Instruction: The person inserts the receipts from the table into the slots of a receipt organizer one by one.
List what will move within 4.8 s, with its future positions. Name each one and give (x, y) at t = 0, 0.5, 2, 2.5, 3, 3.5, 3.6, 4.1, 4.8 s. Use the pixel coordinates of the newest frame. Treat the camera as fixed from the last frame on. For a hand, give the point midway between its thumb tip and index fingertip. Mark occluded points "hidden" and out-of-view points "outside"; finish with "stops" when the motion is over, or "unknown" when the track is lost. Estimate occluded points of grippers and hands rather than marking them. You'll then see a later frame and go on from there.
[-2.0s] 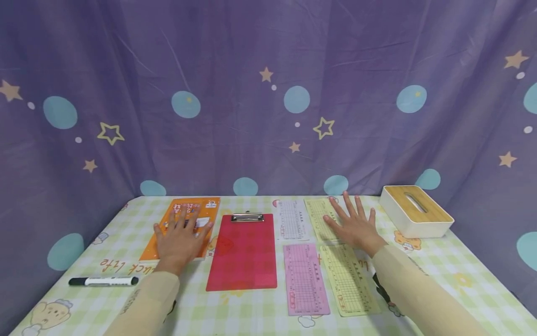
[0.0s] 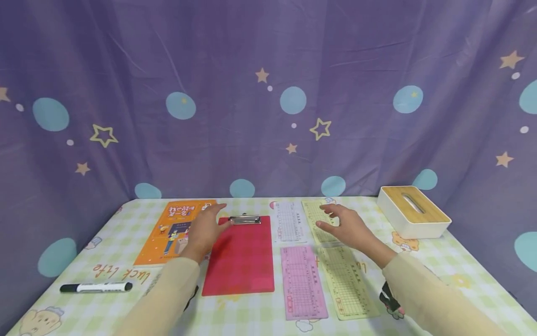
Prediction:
red clipboard: (242, 254) (242, 254) (244, 260) (243, 269) (240, 276) stops
left hand: (223, 214) (231, 219) (234, 229) (234, 236) stops
right hand: (313, 215) (302, 235) (300, 254) unknown

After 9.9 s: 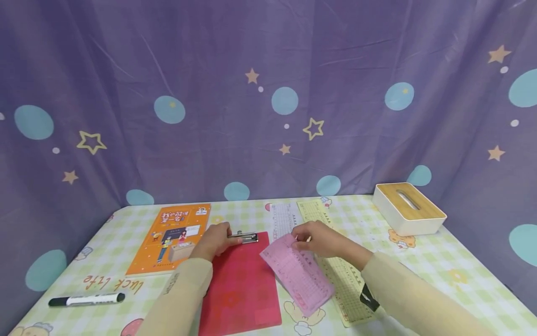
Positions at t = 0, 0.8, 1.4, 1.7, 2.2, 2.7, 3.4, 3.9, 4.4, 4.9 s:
pink receipt: (297, 273) (271, 286) (273, 293) (273, 293) (271, 290) (256, 285) (243, 289) (241, 280) (242, 274) (241, 274)
right hand: (289, 247) (247, 268) (282, 267) (289, 278) (288, 277) (269, 272) (253, 274) (253, 265) (257, 258) (256, 259)

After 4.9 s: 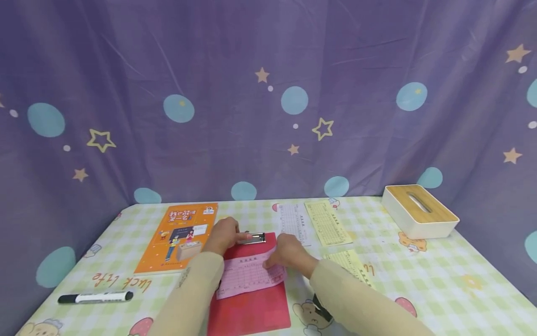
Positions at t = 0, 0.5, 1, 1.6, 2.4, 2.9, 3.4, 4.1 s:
pink receipt: (249, 274) (248, 263) (251, 255) (251, 252) stops
right hand: (264, 259) (262, 250) stops

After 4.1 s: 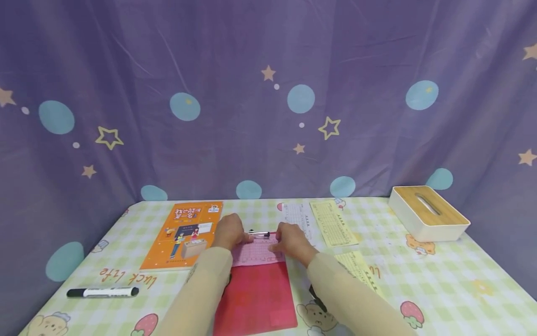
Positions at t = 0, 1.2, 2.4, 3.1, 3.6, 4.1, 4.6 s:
yellow receipt: (359, 271) (359, 271) (359, 271) (359, 271) (359, 271) (381, 296) (384, 297)
right hand: (267, 245) (268, 245) (280, 241) (331, 247) (356, 262) (353, 271) (358, 283)

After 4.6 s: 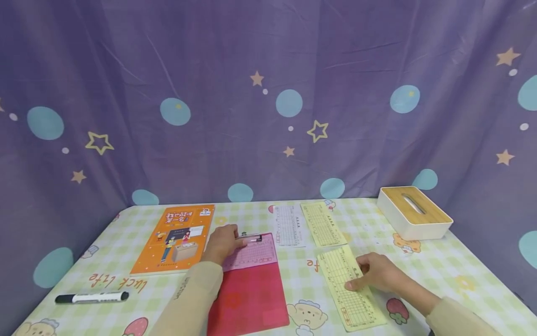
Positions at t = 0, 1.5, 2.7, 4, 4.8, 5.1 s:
yellow receipt: (350, 287) (297, 275) (266, 302) (268, 295) (250, 281) (245, 275)
right hand: (346, 282) (309, 271) (267, 279) (295, 279) (276, 263) (265, 259)

